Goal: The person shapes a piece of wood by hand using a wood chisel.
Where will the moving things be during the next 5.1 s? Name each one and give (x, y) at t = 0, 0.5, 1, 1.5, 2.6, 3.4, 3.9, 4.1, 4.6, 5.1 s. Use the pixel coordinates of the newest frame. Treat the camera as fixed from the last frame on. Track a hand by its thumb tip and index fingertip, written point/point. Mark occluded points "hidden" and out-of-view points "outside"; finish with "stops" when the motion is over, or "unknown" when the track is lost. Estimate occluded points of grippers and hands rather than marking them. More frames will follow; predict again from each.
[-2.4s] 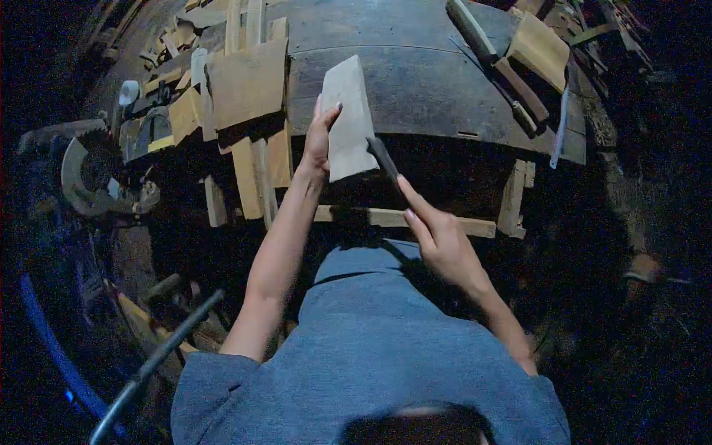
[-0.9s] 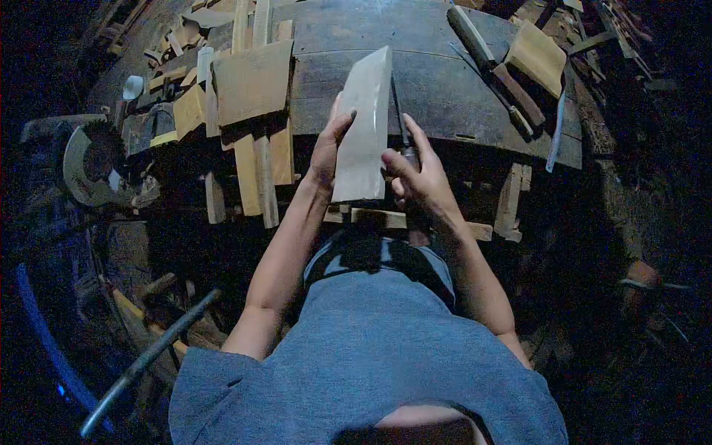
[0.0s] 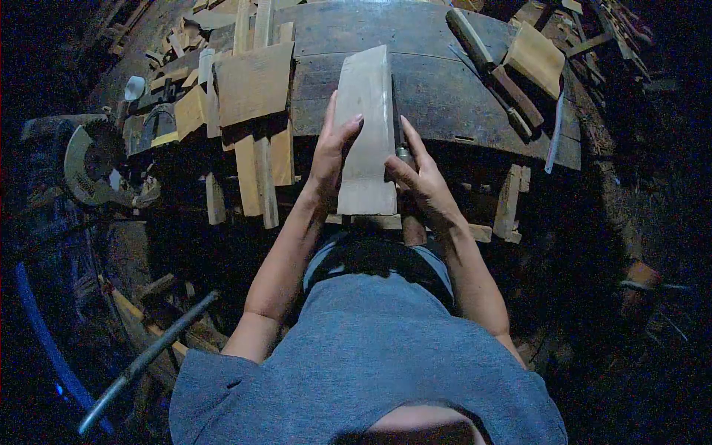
pale curved wood piece: (366, 133) (362, 136) (368, 154) (378, 169) (342, 119) (340, 123) (334, 118) (335, 121) (346, 128) (357, 118)
wood chisel with brown handle: (404, 154) (403, 160) (404, 164) (447, 169) (422, 163) (410, 167) (400, 168) (396, 172) (398, 165) (407, 160)
left hand: (357, 117)/(340, 91) (355, 120)/(348, 96) (362, 131)/(364, 112) (360, 152)/(384, 160) (288, 95)/(325, 87) (291, 98)/(338, 83) (293, 96)/(339, 90) (303, 95)/(346, 94) (333, 100)/(353, 102) (354, 108)/(338, 99)
right hand: (387, 156)/(405, 118) (387, 174)/(403, 127) (397, 132)/(416, 118) (462, 119)/(431, 122) (404, 155)/(411, 132) (393, 159)/(393, 139) (386, 169)/(385, 150) (380, 175)/(381, 154) (384, 174)/(396, 142) (397, 164)/(407, 143)

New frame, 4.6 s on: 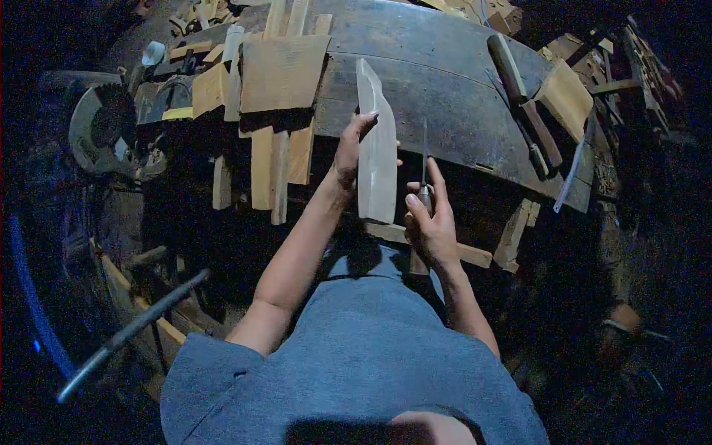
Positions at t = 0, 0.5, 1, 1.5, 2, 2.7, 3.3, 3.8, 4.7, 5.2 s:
pale curved wood piece: (377, 142) (386, 130) (403, 103) (404, 101) (404, 104) (405, 101) hidden hidden hidden hidden
wood chisel with brown handle: (424, 191) (431, 185) (436, 174) (428, 160) (423, 147) (424, 133) (421, 110) (426, 125) (425, 107) (429, 120)
left hand: (370, 112)/(388, 116) (385, 121)/(368, 106) (407, 105)/(380, 86) (404, 100)/(390, 80) (397, 74)/(391, 55) (396, 73)/(390, 53) unknown
right hand: (410, 199)/(425, 166) (421, 188)/(432, 167) (421, 176)/(441, 156) (421, 162)/(434, 147) (418, 164)/(426, 131) (422, 150)/(424, 118) (421, 126)/(423, 92) (429, 140)/(427, 108) (429, 121)/(426, 92) (431, 133)/(429, 104)

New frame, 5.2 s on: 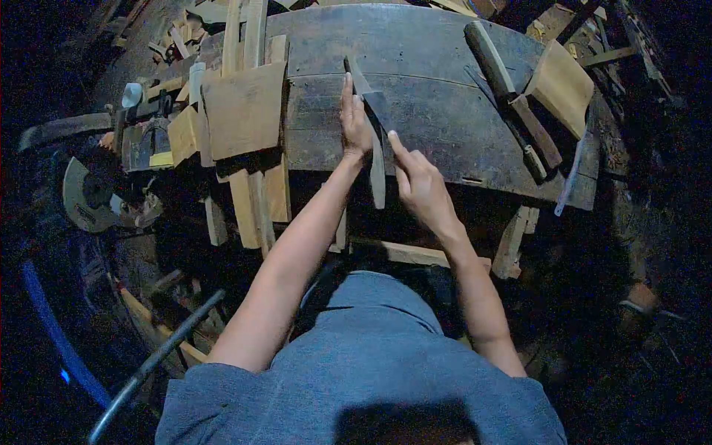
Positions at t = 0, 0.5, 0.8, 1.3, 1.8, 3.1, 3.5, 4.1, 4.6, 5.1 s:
pale curved wood piece: hidden hidden hidden (369, 127) (365, 125) (368, 124) (363, 116) stops
wood chisel with brown handle: (396, 150) (388, 127) (392, 133) (384, 122) (376, 113) (384, 128) (375, 104) (372, 105) (368, 98) (378, 125)
right hand: (400, 164)/(394, 131) (396, 142)/(388, 110) (387, 146)/(388, 115) (381, 136)/(381, 103) (380, 127)/(374, 96) (385, 143)/(382, 110) (369, 109)/(369, 78) (371, 118)/(368, 86) (362, 106)/(362, 74) (373, 136)/(370, 103)

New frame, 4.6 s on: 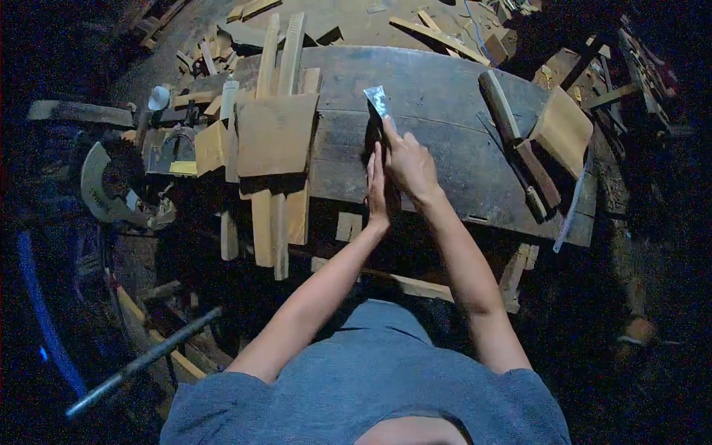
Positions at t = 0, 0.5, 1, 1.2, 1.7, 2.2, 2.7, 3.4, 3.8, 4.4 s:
wood chisel with brown handle: (393, 137) (399, 162) (394, 140) (392, 140) (398, 154) (431, 215) (413, 184) (410, 184) (409, 186) (398, 156)
left hand: (398, 170)/(376, 142) (395, 164)/(376, 140) (391, 163)/(378, 143) (389, 163)/(376, 140) stops
right hand: (387, 144)/(389, 115) (394, 172)/(394, 142) (389, 151)/(390, 122) (388, 152)/(390, 123) (396, 165)/(393, 135) (431, 217)/(436, 194) (410, 195)/(410, 164) (411, 197)/(407, 167) (406, 193)/(404, 164) (399, 168)/(395, 138)

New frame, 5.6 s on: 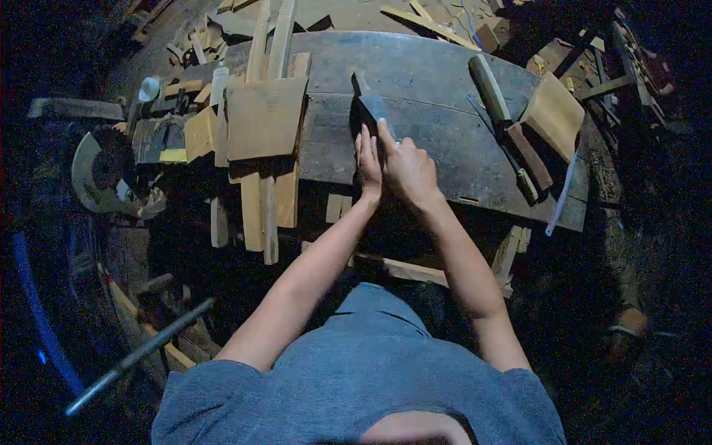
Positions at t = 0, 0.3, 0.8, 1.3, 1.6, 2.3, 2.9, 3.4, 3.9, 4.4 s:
wood chisel with brown handle: (388, 141) (396, 153) (385, 129) (403, 183) (393, 150) (400, 167) (388, 134) (388, 141) (418, 133) (450, 149)
left hand: (374, 137)/(363, 123) (376, 137)/(363, 121) (375, 139)/(363, 123) (372, 139)/(362, 120) (372, 138)/(363, 121) (373, 138)/(363, 121) (372, 137)/(363, 122) (372, 139)/(364, 125) (365, 140)/(358, 125) (358, 141)/(347, 134)
right hand: (388, 151)/(384, 120) (394, 161)/(389, 132) (383, 139)/(379, 108) (406, 201)/(396, 164) (394, 169)/(392, 133) (394, 180)/(393, 152) (384, 144)/(381, 114) (384, 154)/(383, 124) (409, 136)/(418, 112) (418, 174)/(428, 148)

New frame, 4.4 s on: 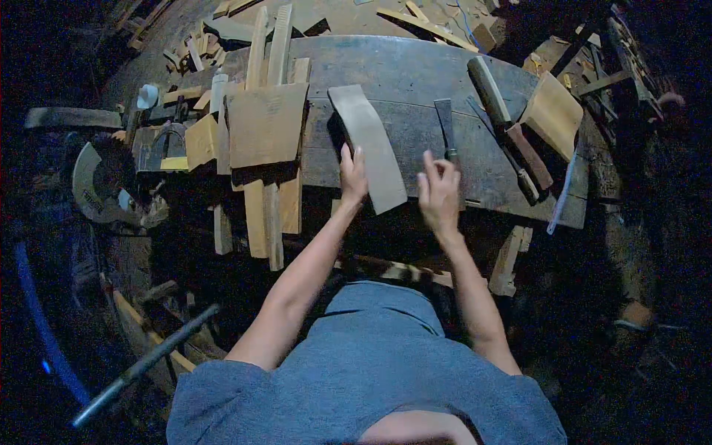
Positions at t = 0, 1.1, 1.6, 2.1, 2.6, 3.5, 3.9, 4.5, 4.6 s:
pale curved wood piece: (372, 148) (415, 251) (407, 253) (393, 233) (396, 247) (363, 241) (363, 233) (371, 229) (374, 224)
left hand: (360, 146)/(349, 139) (389, 238)/(388, 245) (374, 246)/(382, 247) (350, 203)/(381, 194) (345, 206)/(383, 200) (297, 188)/(335, 172) (323, 203)/(364, 193) (338, 196)/(387, 196) (344, 197)/(392, 198)
right hand: (421, 178)/(430, 153) (454, 273)/(448, 276) (443, 268)/(442, 269) (431, 279)/(426, 259) (438, 289)/(421, 268) (389, 296)/(408, 260) (371, 292)/(404, 250) (396, 278)/(398, 256) (391, 273)/(394, 250)

